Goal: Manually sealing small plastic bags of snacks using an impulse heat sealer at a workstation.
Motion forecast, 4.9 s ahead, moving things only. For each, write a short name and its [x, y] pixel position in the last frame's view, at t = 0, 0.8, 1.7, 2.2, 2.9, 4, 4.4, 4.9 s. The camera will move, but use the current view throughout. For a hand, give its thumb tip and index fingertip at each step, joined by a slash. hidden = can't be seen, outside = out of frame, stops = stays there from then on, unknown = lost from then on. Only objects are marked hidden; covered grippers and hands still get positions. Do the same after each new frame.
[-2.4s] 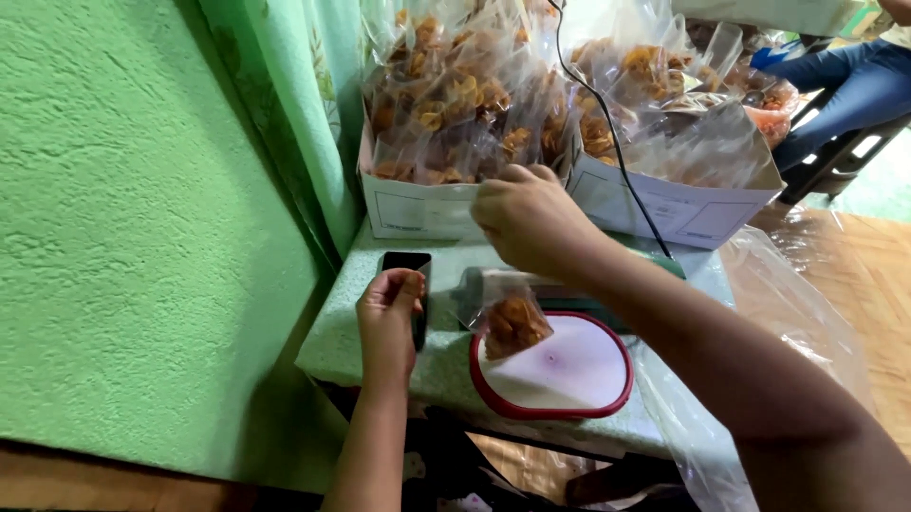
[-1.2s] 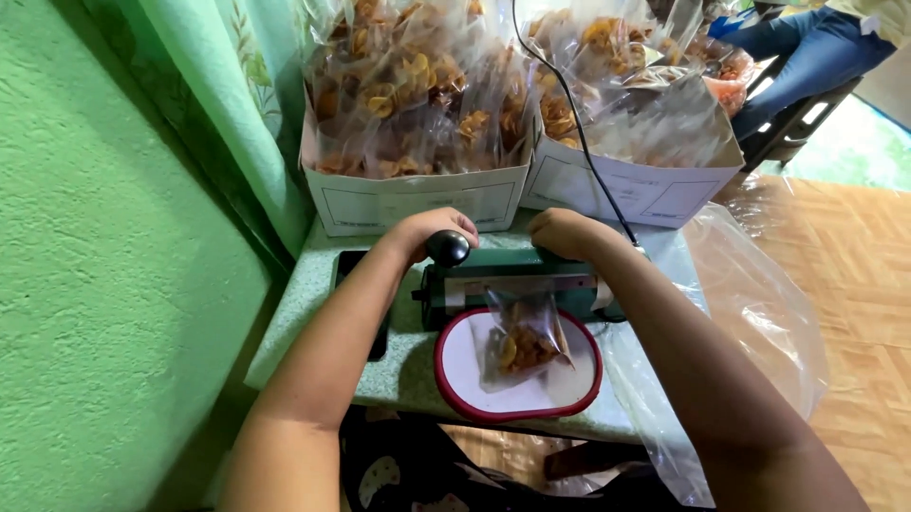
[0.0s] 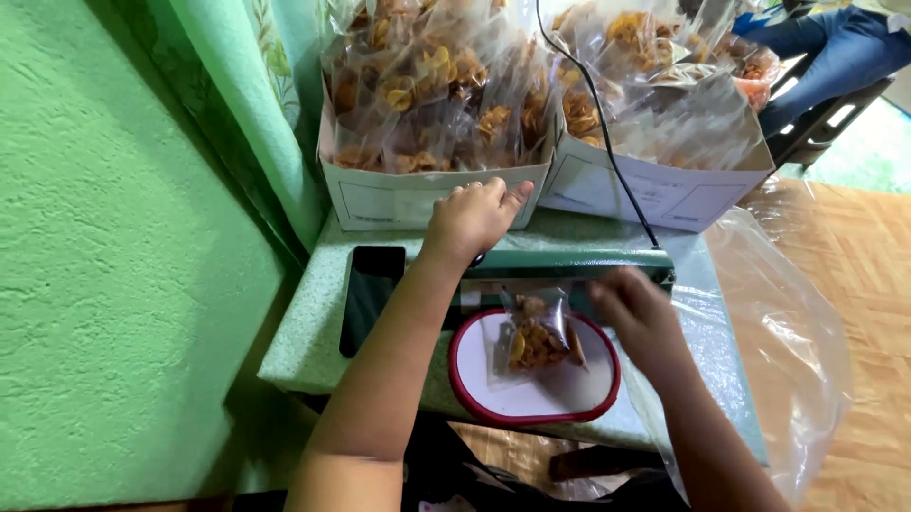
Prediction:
small clear bag of chips: hidden hidden hidden hidden [555, 316] [576, 325] [572, 318] [588, 330]
green heat sealer lever with black knob: [555, 263] [563, 262] [570, 248] stops
left hand: [532, 183]/[498, 210] [548, 185]/[515, 205] [364, 116]/[362, 122] [337, 125]/[348, 128] [597, 223]/[617, 236] [572, 352]/[569, 289] [555, 330]/[550, 284] [587, 310]/[592, 293]
right hand: [597, 292]/[595, 293] [554, 361]/[556, 302] [734, 401]/[728, 372] [750, 353]/[768, 328] [622, 376]/[636, 265] [595, 334]/[574, 281] [589, 317]/[582, 278] [608, 307]/[611, 288]

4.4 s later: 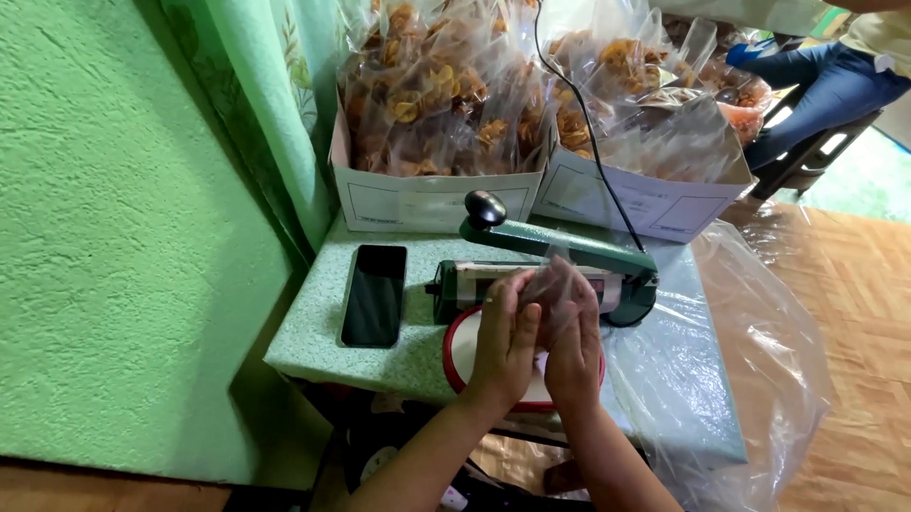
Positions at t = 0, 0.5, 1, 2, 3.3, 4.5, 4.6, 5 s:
small clear bag of chips: [549, 299] [563, 310] [565, 308] [545, 332] [536, 312] [550, 331] [544, 330] [474, 331]
left hand: [532, 307]/[531, 269] [560, 289]/[565, 274] [564, 305]/[568, 281] [567, 389]/[545, 281] [538, 303]/[539, 286] [549, 306]/[550, 311] [535, 307]/[536, 312] [400, 282]/[399, 284]
right hand: [564, 297]/[559, 263] [583, 291]/[585, 273] [568, 306]/[571, 285] [593, 313]/[580, 310] [545, 305]/[548, 307] [571, 312]/[571, 308] [583, 313]/[581, 306] [465, 244]/[467, 252]

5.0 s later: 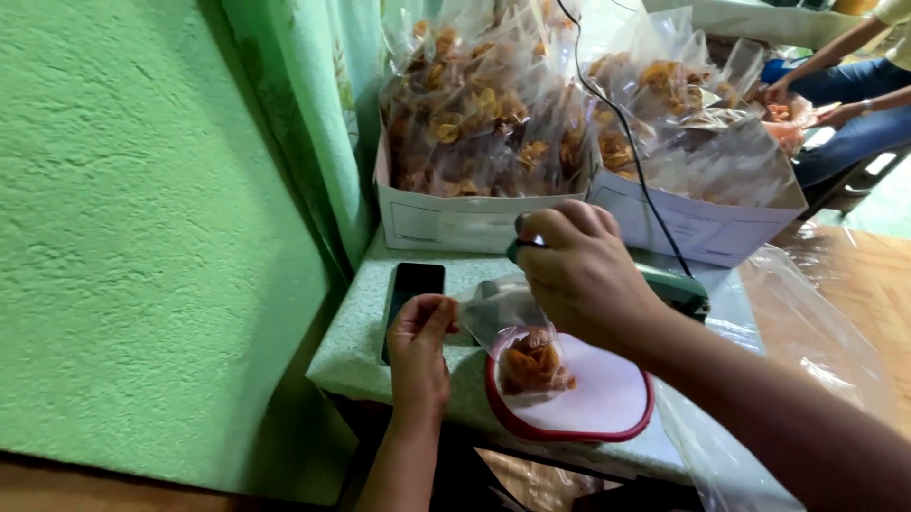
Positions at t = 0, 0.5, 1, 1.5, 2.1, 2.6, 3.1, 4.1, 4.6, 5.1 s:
small clear bag of chips: [527, 353] [536, 351] [571, 360] [573, 361] [571, 357] [568, 357] [568, 358] [572, 354] [571, 355] [645, 364]
green heat sealer lever with black knob: [619, 274] [619, 274] [580, 277] [569, 283] [581, 284] [585, 286] [586, 284] [597, 268] [609, 274] [609, 274]
left hand: [450, 300]/[449, 303] [483, 292]/[480, 288] [523, 269]/[518, 279] [519, 271]/[527, 270] [532, 253]/[528, 254] [564, 205]/[539, 234] [558, 199]/[542, 223] [614, 165]/[585, 193] [572, 364]/[514, 311] [653, 412]/[636, 349]
right hand: [521, 266]/[523, 273] [520, 241]/[517, 252] [580, 263]/[566, 268] [576, 267]/[568, 273] [566, 257]/[570, 259] [568, 257]/[571, 264] [564, 256]/[573, 269] [651, 278]/[644, 289] [569, 382]/[581, 349] [643, 415]/[670, 372]

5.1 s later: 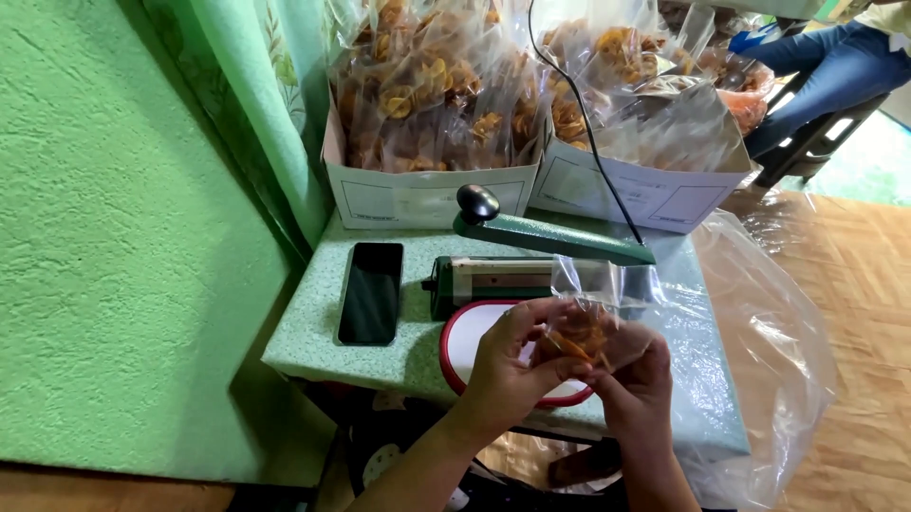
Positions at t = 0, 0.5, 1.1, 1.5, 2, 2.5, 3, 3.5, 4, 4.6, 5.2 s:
small clear bag of chips: [587, 324] [848, 288] hidden hidden hidden hidden hidden hidden hidden hidden hidden
small clear bag of chips: hidden hidden [493, 121] [513, 49] [563, 277] [552, 306] [529, 304] [528, 306] [533, 345] [536, 355] [547, 353]
left hand: [588, 368]/[573, 308] [434, 209]/[425, 190] [504, 112]/[503, 84] outside [560, 264]/[519, 175] [530, 307]/[534, 278] [498, 321]/[504, 256] [504, 312]/[510, 274] [553, 310]/[545, 298] [545, 308]/[566, 306] [555, 319]/[558, 310]
right hand: [588, 374]/[615, 332] [855, 303]/[833, 291] [742, 341]/[762, 330] [705, 281]/[711, 261] [563, 309]/[572, 255] [585, 340]/[552, 303] [561, 320]/[545, 279] [549, 308]/[533, 279] [571, 311]/[567, 304] [574, 319]/[574, 320] [568, 321]/[567, 321]

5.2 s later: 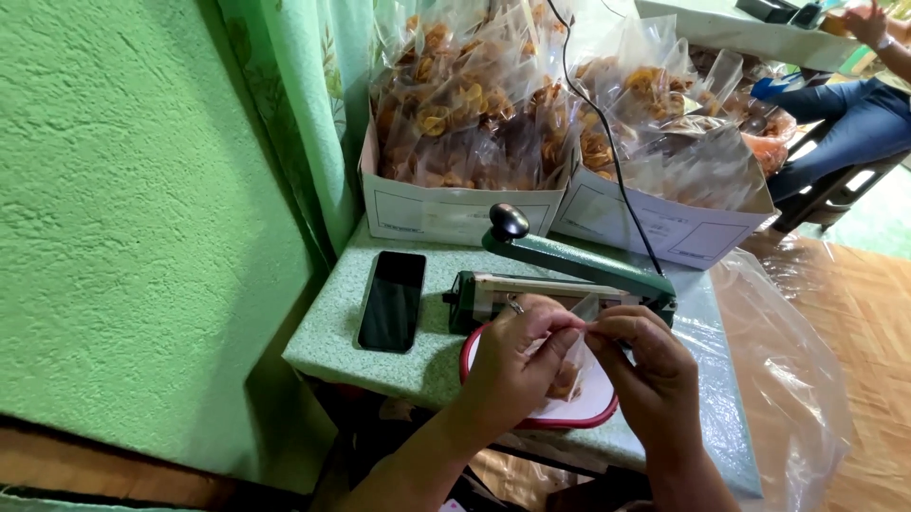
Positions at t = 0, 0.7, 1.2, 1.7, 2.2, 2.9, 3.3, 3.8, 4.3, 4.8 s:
small clear bag of chips: [567, 367] [499, 336] [537, 348] [559, 352] [554, 342] [545, 347] stops
green heat sealer lever with black knob: [576, 262] [576, 262] [576, 262] [551, 275] [542, 274] [546, 278] [559, 283] [558, 282] [562, 279] [579, 268]
left hand: [577, 334]/[580, 326] [410, 294]/[413, 299] [484, 277]/[483, 272] [500, 265]/[508, 264] [502, 264]/[508, 260] [505, 237]/[505, 242] [541, 211]/[523, 234] [540, 206]/[524, 224] [553, 207]/[532, 229] [509, 257]/[502, 285]
right hand: [588, 338]/[587, 338] [468, 240]/[467, 247] [548, 253]/[539, 256] [570, 265]/[558, 273] [571, 258]/[565, 267] [550, 254]/[552, 264] [552, 254]/[558, 265] [549, 253]/[558, 268] [557, 237]/[562, 243] [595, 334]/[595, 337]

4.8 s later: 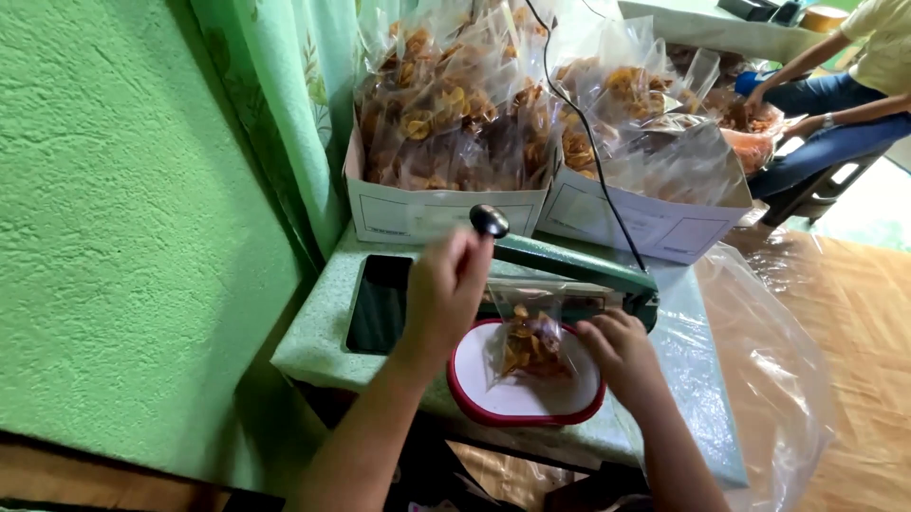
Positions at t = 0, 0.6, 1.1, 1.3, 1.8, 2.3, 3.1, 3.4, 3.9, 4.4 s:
small clear bag of chips: [532, 341] [625, 343] hidden hidden hidden hidden hidden hidden hidden hidden
small clear bag of chips: hidden hidden hidden hidden [620, 120] [665, 222] [569, 328] [581, 326] [554, 323] [545, 348]
left hand: [487, 247]/[483, 275] [568, 367]/[561, 317] [529, 363]/[531, 352] [528, 368]/[529, 355] [525, 367]/[525, 355] [582, 313]/[565, 233] [558, 373]/[564, 324] [541, 383]/[555, 316] [538, 315]/[545, 290] [561, 316]/[561, 305]
right hand: [578, 323]/[579, 327] [630, 392]/[656, 340] [737, 389]/[743, 382] [735, 342]/[760, 339] [607, 131]/[613, 137] [710, 155]/[696, 152] [592, 358]/[568, 330] [586, 341]/[567, 311] [575, 330]/[569, 296] [580, 330]/[579, 325]

